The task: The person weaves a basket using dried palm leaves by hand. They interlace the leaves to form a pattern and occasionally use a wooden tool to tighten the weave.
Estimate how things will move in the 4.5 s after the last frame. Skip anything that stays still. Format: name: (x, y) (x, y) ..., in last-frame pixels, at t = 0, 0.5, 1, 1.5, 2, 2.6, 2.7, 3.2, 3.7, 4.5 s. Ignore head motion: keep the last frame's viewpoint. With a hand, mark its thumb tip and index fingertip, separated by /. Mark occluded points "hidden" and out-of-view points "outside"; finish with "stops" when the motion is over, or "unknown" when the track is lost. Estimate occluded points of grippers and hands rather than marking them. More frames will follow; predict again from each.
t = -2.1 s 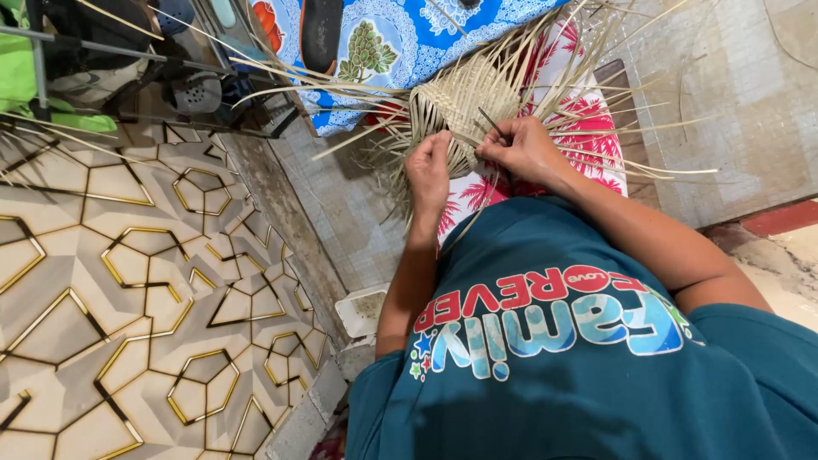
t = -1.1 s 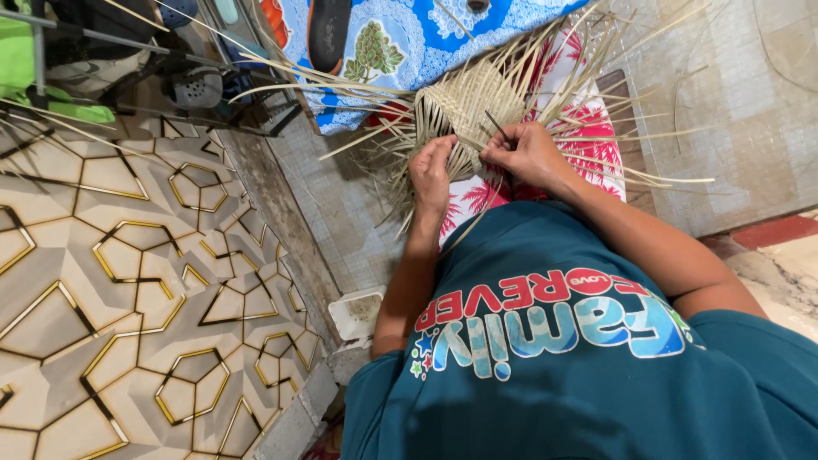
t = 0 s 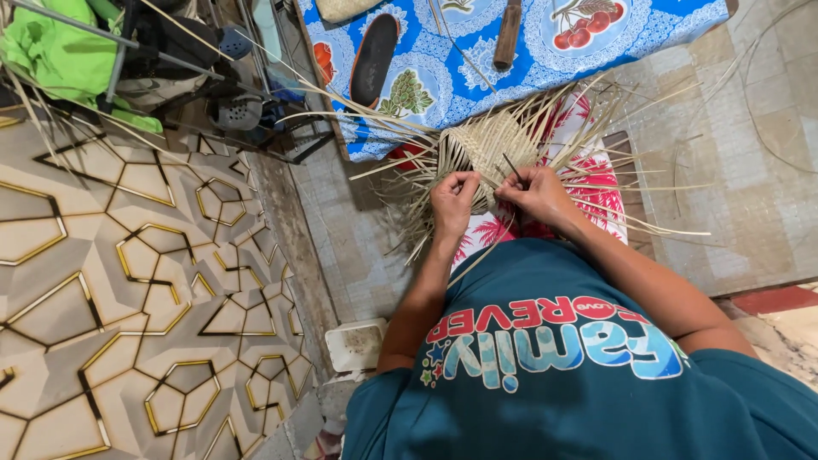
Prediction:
partly woven palm leaf basket: (486, 153) (488, 154) (490, 155) (481, 150) (463, 157) (469, 157) (466, 160) (470, 160) (466, 161) (472, 158)
thin awl with wooden handle: (523, 181) (521, 182) (522, 186) (516, 186) (501, 190) (526, 184) (519, 187) (522, 179) (527, 169) hidden
left hand: (478, 174)/(479, 172) (479, 175)/(479, 173) (477, 174)/(477, 172) (454, 170)/(464, 169) (455, 180)/(448, 167) (446, 173)/(451, 163) (440, 169)/(446, 164) (452, 178)/(455, 168) (457, 178)/(459, 171) (460, 173)/(467, 181)
right hand: (494, 195)/(500, 194) (495, 197)/(501, 196) (495, 197)/(500, 196) (489, 196)/(496, 196) (470, 197)/(480, 196) (492, 186)/(499, 192) (485, 193)/(492, 198) (493, 191)/(498, 194) (495, 181)/(501, 186) (496, 193)/(476, 182)

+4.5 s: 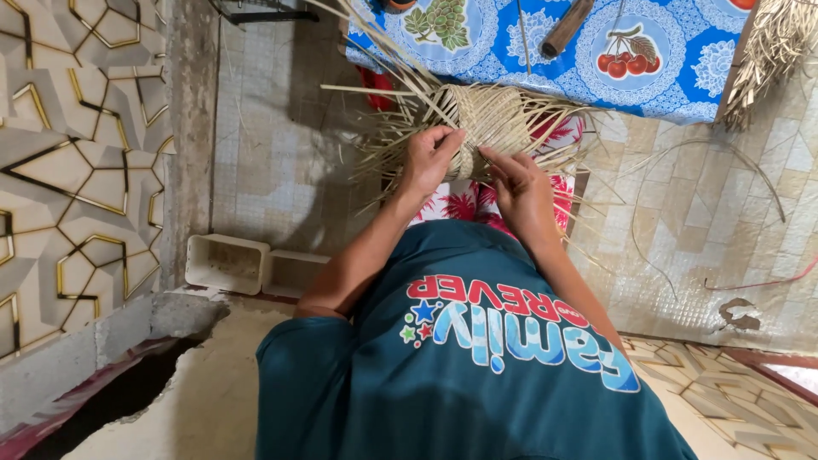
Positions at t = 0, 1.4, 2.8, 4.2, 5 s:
left hand: (462, 135)/(464, 146) (459, 147)/(455, 154) (463, 130)/(474, 115) (458, 151)/(463, 145) (466, 152)/(476, 151)

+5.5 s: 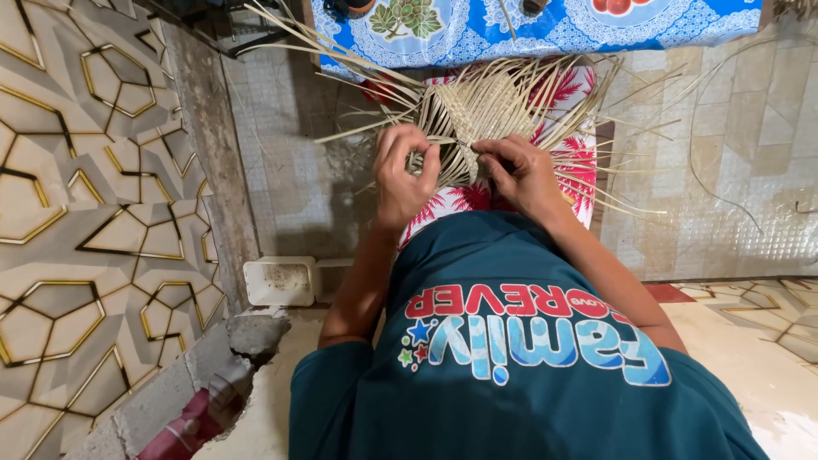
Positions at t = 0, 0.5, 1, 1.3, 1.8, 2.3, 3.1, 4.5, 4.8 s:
thin awl with wooden handle: hidden hidden hidden hidden hidden hidden (537, 197) (525, 167) (521, 165)
left hand: (432, 144)/(429, 154) (478, 149)/(463, 146) (467, 142)/(467, 145) (466, 140)/(463, 143) (465, 145)/(459, 152) (466, 145)/(461, 151) (457, 131)/(458, 142) (451, 139)/(455, 135) (450, 141)/(449, 132)
right hand: (480, 158)/(473, 148) (478, 157)/(473, 146) (501, 177)/(476, 148) (504, 189)/(480, 152) (523, 200)/(494, 166) (548, 215)/(520, 186) (543, 208)/(532, 189) (499, 174)/(499, 169) (496, 175)/(498, 173)

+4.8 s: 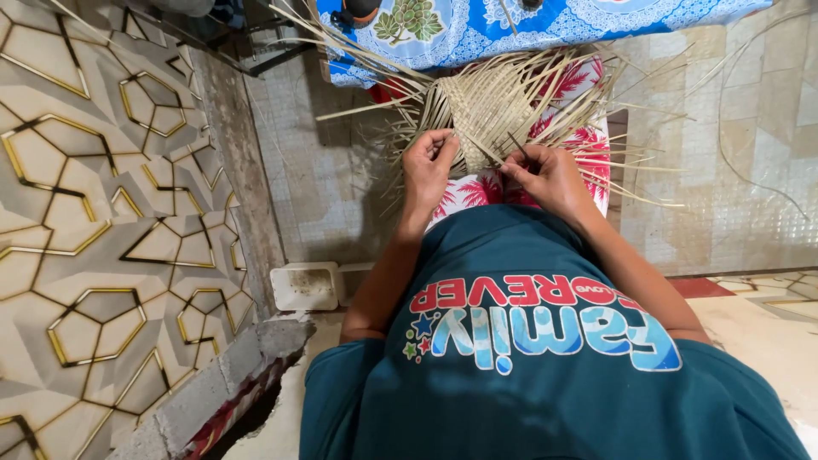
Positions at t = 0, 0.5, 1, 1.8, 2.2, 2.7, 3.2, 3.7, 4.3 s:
thin awl with wooden handle: (528, 158) (543, 158) (546, 155) (538, 164) (546, 157) (555, 147) (550, 140) (553, 141) (535, 148)
left hand: (456, 140)/(454, 131) (451, 137)/(449, 129) (451, 136)/(448, 128) (469, 143)/(463, 131) (469, 143)/(462, 134) (475, 142)/(464, 133) (475, 141)/(465, 135) (479, 149)/(475, 142) (467, 142)/(465, 150)
right hand: (503, 170)/(506, 168) (517, 168)/(520, 170) (514, 160)/(517, 167) (510, 167)/(518, 174) (515, 162)/(522, 167) (521, 148)/(526, 154) (516, 138)/(523, 144) (525, 138)/(533, 145) (508, 152)/(509, 151)

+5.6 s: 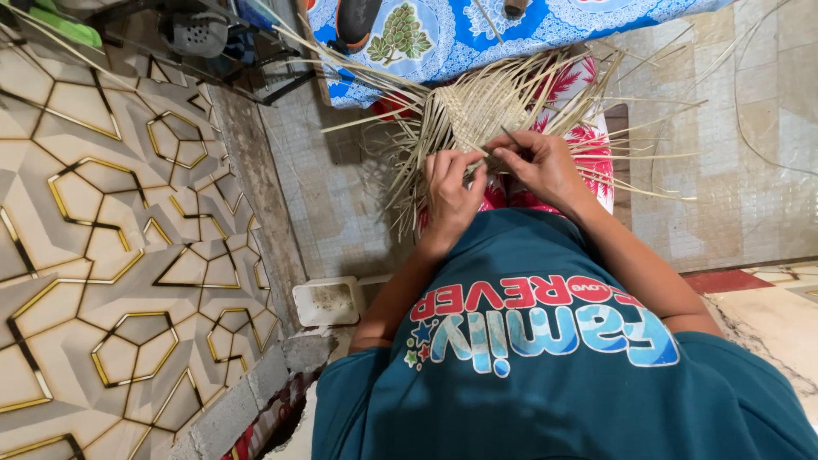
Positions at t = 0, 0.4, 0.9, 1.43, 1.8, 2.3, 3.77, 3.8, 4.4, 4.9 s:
thin awl with wooden handle: (520, 148) (515, 149) (516, 149) (518, 147) (496, 136) (506, 128) hidden hidden (506, 149) (494, 146)
left hand: (481, 168)/(480, 157) (438, 152)/(442, 145) (451, 149)/(455, 149) (457, 155)/(459, 154) (450, 153)/(448, 153) (448, 156)/(447, 160) outside outside/(499, 0) (438, 152)/(433, 156) (463, 182)/(464, 181)
right hand: (487, 155)/(482, 146) (489, 163)/(491, 157) (491, 165)/(494, 160) (488, 160)/(489, 155) (473, 151)/(462, 127) (481, 148)/(480, 140) (479, 145)/(461, 138) (488, 138)/(469, 132) (477, 173)/(471, 162) (474, 175)/(476, 169)

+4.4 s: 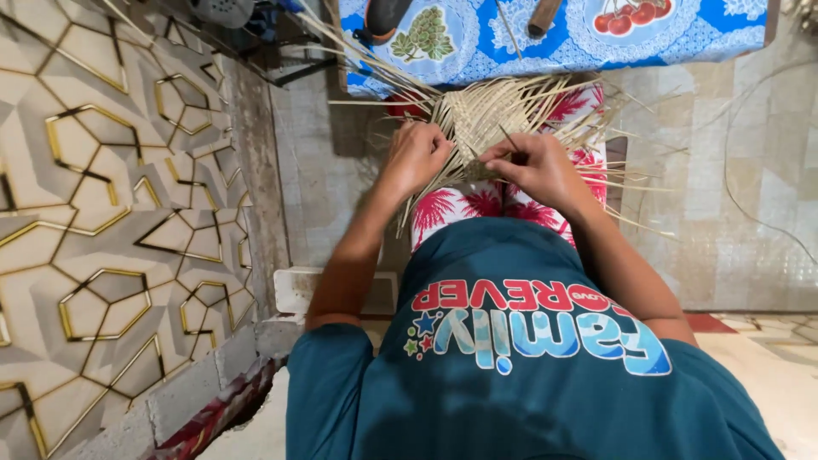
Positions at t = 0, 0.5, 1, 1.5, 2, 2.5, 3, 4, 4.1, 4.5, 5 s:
partly woven palm leaf basket: (486, 124) (490, 124) (501, 126) (496, 127) (496, 126) (501, 122) (504, 120) (512, 112) (505, 115) (486, 114) (479, 116)
thin awl with wooden handle: (516, 151) (504, 147) (531, 156) (537, 160) (531, 158) (534, 155) (542, 147) (540, 144) (541, 141) (516, 149) (507, 158)
knife with wooden handle: (544, 15) (544, 15) (544, 15) (544, 15) (544, 15) (544, 15) (544, 15) outside outside (442, 172) (456, 151)
left hand: (448, 146)/(443, 150) (468, 178)/(469, 178) (494, 164)/(489, 166) (504, 206)/(500, 201) (520, 212)/(515, 201) (519, 205)/(518, 198) (486, 150)/(482, 148) outside (485, 28)/(479, 24) (444, 184)/(445, 191) (464, 148)/(468, 180)
right hand: (484, 169)/(480, 159) (481, 172)/(483, 167) (511, 180)/(521, 183) (521, 168)/(520, 177) (503, 180)/(507, 185) (509, 176)/(512, 164) (502, 169)/(500, 163) (501, 139)/(496, 137) (502, 131)/(498, 128) (469, 145)/(472, 132) (459, 161)/(465, 152)

